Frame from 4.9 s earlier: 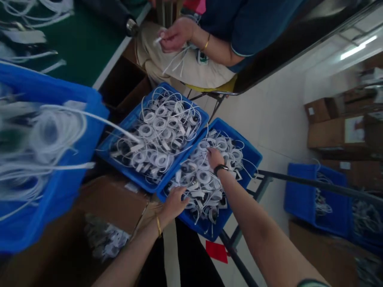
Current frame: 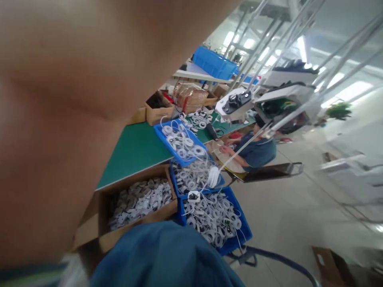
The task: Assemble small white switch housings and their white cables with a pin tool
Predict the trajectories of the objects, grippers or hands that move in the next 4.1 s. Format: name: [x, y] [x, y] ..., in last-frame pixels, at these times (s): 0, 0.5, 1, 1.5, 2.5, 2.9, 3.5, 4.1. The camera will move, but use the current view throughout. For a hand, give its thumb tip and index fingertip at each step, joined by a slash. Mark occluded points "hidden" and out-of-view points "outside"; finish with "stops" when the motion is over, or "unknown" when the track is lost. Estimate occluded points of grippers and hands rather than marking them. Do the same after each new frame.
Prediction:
bunch of white cables with switch housings: hidden hidden hidden [111, 127] [116, 137] [123, 131] stops
coiled white cable with switch housing: hidden hidden hidden hidden hidden [125, 121] [143, 141] [136, 154]
thin metal pin tool: hidden hidden hidden hidden hidden [157, 146] [148, 133] [160, 149]

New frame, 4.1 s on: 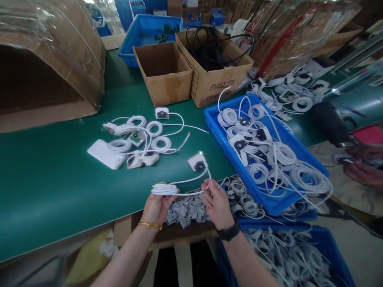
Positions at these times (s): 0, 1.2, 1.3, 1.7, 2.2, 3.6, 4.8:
coiled white cable with switch housing: [166, 190] [155, 193] [159, 184] [168, 142] [173, 155] [172, 163] [176, 175]
thin metal pin tool: [222, 183] [204, 180] [211, 166] [212, 145] [222, 164] [226, 185] [226, 185]
left hand: [171, 186]/[167, 185] [184, 155]/[187, 155] [177, 138]/[179, 140] [184, 144]/[184, 146] [200, 176]/[199, 176] [204, 192]/[209, 199] [203, 191]/[202, 194]
right hand: [209, 180]/[207, 184] [189, 176]/[186, 184] [198, 167]/[194, 174] [200, 143]/[195, 146] [206, 167]/[205, 167] [207, 179]/[204, 183] [206, 182]/[202, 179]

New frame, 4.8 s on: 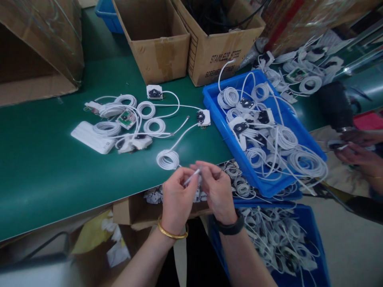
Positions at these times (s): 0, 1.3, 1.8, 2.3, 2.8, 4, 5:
thin metal pin tool: [223, 169] [213, 163] [213, 166] [215, 166] [214, 179] [217, 178] [218, 187]
left hand: [198, 176]/[196, 179] [192, 174]/[186, 181] [191, 175]/[189, 181] [189, 175]/[188, 182] [196, 180]/[189, 187] [188, 180]/[193, 172] [194, 182]/[193, 186]
right hand: [202, 167]/[197, 163] [193, 173]/[191, 171] [190, 174]/[191, 173] [194, 171]/[193, 170] [196, 178]/[194, 177] [199, 175]/[200, 172] [199, 180]/[199, 177]

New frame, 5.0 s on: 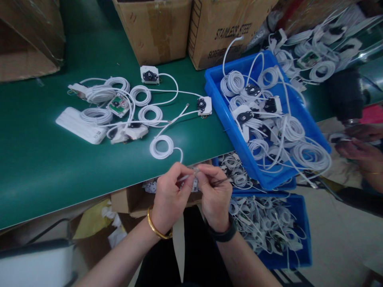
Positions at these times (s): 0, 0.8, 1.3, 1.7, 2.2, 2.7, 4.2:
coiled white cable with switch housing: [162, 147] [159, 153] [159, 152] [159, 153] [161, 153] [163, 152] [165, 154]
thin metal pin tool: [220, 182] [219, 183] [219, 180] [219, 177] [222, 181] [220, 167] [224, 173]
left hand: [194, 176]/[193, 180] [197, 181]/[190, 180] [194, 173]/[191, 178] [194, 174]/[190, 176] [193, 173]/[191, 175] [193, 170]/[192, 170] [203, 185]/[198, 164]

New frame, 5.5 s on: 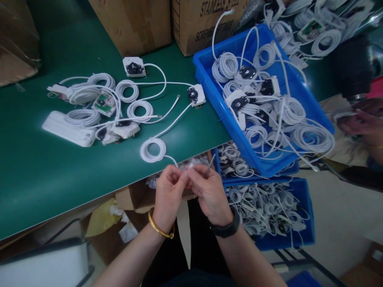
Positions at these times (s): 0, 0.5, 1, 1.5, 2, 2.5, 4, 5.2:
coiled white cable with switch housing: [153, 150] [155, 153] [157, 157] [155, 159] [157, 158] [160, 156] [165, 156] [164, 158]
thin metal pin tool: [211, 163] [212, 164] [207, 166] [210, 159] [221, 170] [237, 180] [235, 195] [217, 160]
left hand: [190, 172]/[185, 180] [191, 177]/[193, 183] [188, 179]/[190, 181] [186, 173]/[179, 158] [194, 168]/[194, 156] [202, 166]/[201, 152] [206, 166]/[204, 156] [200, 169]/[194, 174]
right hand: [188, 169]/[188, 170] [193, 163]/[189, 168] [186, 164]/[183, 168] [183, 162]/[183, 156] [238, 154]/[222, 168] [225, 173]/[225, 170] [216, 185]/[219, 176] [198, 164]/[195, 163]

